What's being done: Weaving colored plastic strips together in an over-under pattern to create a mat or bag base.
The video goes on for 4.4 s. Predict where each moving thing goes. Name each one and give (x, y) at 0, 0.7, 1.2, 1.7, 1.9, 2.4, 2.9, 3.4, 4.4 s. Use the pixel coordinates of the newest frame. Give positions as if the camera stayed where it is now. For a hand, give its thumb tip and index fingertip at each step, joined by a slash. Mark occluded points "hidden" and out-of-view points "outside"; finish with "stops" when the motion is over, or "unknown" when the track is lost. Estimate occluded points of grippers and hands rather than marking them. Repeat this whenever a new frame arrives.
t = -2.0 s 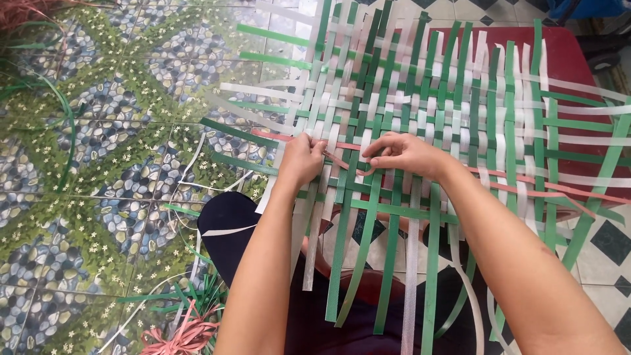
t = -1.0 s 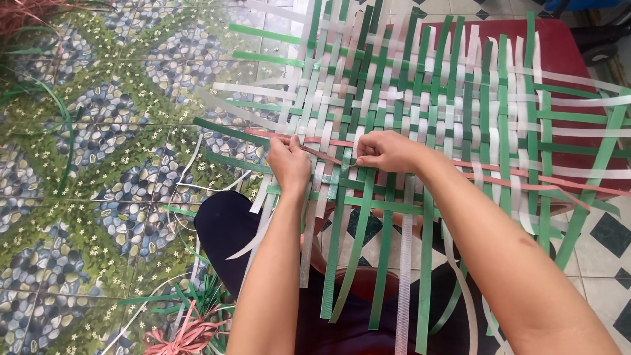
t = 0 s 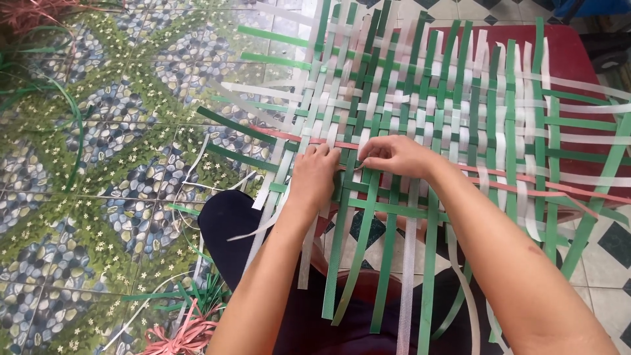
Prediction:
left hand: (332, 168)/(335, 162) (333, 163)/(332, 166) (330, 156)/(328, 159) (328, 151)/(324, 161) (328, 147)/(326, 157) (332, 150)/(330, 155) (335, 148)/(334, 151) (328, 147)/(320, 149) (336, 151)/(340, 148)
right hand: (368, 161)/(359, 159) (358, 162)/(366, 165) (360, 157)/(363, 159) (359, 159)/(362, 158) (359, 159)/(363, 158) (357, 160)/(366, 158) (358, 158)/(367, 159) (357, 156)/(367, 159) (366, 147)/(369, 156)

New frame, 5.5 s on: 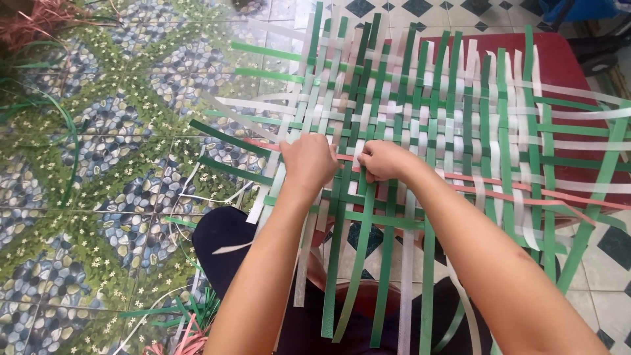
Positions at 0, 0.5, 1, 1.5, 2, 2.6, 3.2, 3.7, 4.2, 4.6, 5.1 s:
pink plastic strip: (463, 188) (457, 187) (456, 189) (454, 189) (453, 188) (450, 188) stops
left hand: (333, 147)/(323, 156) (313, 116)/(308, 121) (318, 170)/(302, 164) (318, 175)/(308, 172) (317, 173)/(308, 172) (312, 183)/(297, 168) (306, 181)/(302, 177) (306, 182)/(304, 182) (308, 163)/(300, 166) (296, 158)/(294, 163) (296, 151)/(284, 153)
right hand: (359, 159)/(363, 167) (328, 140)/(326, 151) (335, 159)/(342, 168) (338, 163)/(341, 169) (334, 161)/(334, 167) (323, 163)/(330, 169) (331, 163)/(331, 174) (334, 163)/(329, 171) (317, 168)/(329, 170) (329, 161)/(335, 165) (330, 167)/(342, 159)

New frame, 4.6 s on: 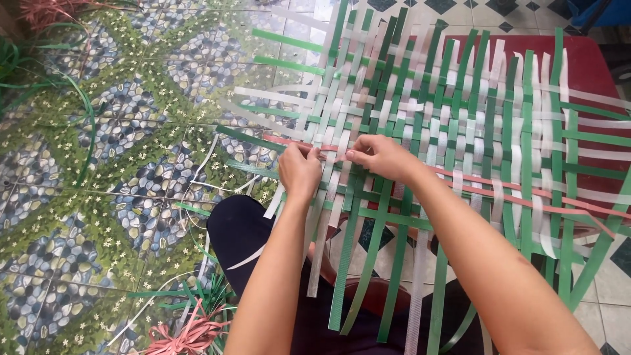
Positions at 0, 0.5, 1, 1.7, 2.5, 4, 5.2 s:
pink plastic strip: (469, 188) (468, 189) (468, 187) (470, 189) (467, 189) (462, 189) (440, 181)
left hand: (315, 150)/(312, 155) (316, 143)/(303, 144) (304, 136)/(309, 145) (319, 167)/(307, 167) (319, 168)/(305, 160) (311, 172)/(284, 158) (268, 140)/(266, 145)
right hand: (349, 155)/(354, 159) (348, 161)/(361, 153) (342, 143)/(361, 148) (325, 142)/(328, 153) (331, 153)/(335, 163) (319, 154)/(319, 155) (331, 146)/(340, 145)

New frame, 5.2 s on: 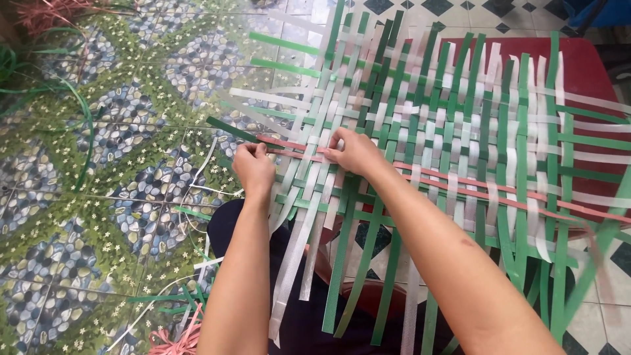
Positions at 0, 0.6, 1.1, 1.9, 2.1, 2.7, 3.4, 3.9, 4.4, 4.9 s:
left hand: (262, 146)/(260, 150) (254, 139)/(256, 147) (397, 181)/(397, 166) (424, 193)/(415, 179) (425, 196)/(415, 182) (403, 201)/(368, 165) (400, 195)/(366, 171) (399, 191)/(369, 173) (400, 186)/(384, 163) (443, 200)/(449, 187)
right hand: (325, 152)/(334, 150) (326, 155)/(333, 153) (454, 141)/(448, 141) (447, 190)/(451, 191) (446, 191)/(452, 192) (448, 193)/(452, 188) (450, 192)/(453, 188) (451, 192)/(452, 189) (568, 186)/(557, 173) (526, 213)/(525, 202)

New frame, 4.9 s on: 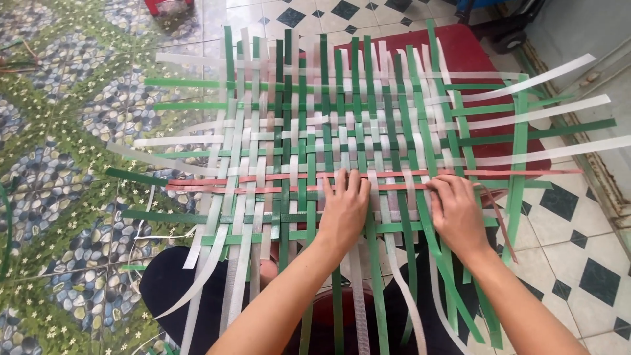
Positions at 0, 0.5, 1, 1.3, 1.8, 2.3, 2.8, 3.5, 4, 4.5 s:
left hand: (361, 200)/(361, 187) (379, 217)/(367, 177) (380, 217)/(368, 177) (380, 217)/(368, 177) (380, 216)/(369, 177) (380, 216)/(370, 177) (380, 216)/(369, 177) (378, 219)/(367, 180) (378, 203)/(362, 171) (346, 189)/(339, 164)
right hand: (431, 195)/(428, 185) (483, 209)/(494, 199) (498, 202)/(489, 196) (484, 181)/(481, 194) (480, 191)/(477, 197) (483, 190)/(477, 193) (471, 195)/(467, 185) (544, 222)/(527, 201) (416, 189)/(413, 158) (406, 173)/(400, 158)

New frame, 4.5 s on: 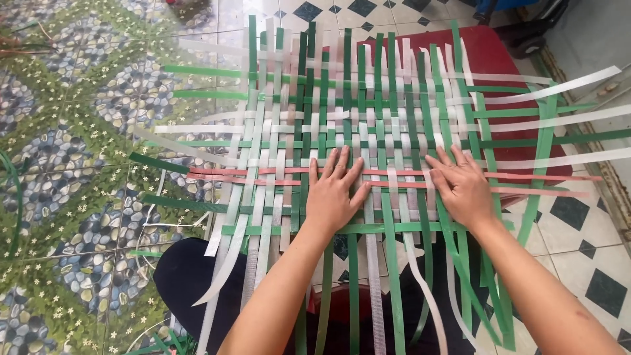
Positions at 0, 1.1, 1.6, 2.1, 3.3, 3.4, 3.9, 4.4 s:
green and white woven strip mat: (353, 146) (353, 146) (355, 144) (355, 124) (346, 131) (345, 134) (347, 125) (368, 125)
pink plastic strip: (386, 183) (386, 183) (386, 183) (382, 162) (380, 168) (379, 169) (386, 153) (407, 145)
left hand: (369, 186)/(362, 160) (367, 185)/(362, 158) (357, 200)/(355, 163) (342, 161)/(336, 129) (236, 203)/(209, 197) (225, 228)/(213, 208) (243, 245)/(236, 217) (319, 268)/(294, 242)
right hand: (430, 173)/(424, 158) (436, 169)/(437, 145) (546, 143)/(488, 126) unknown

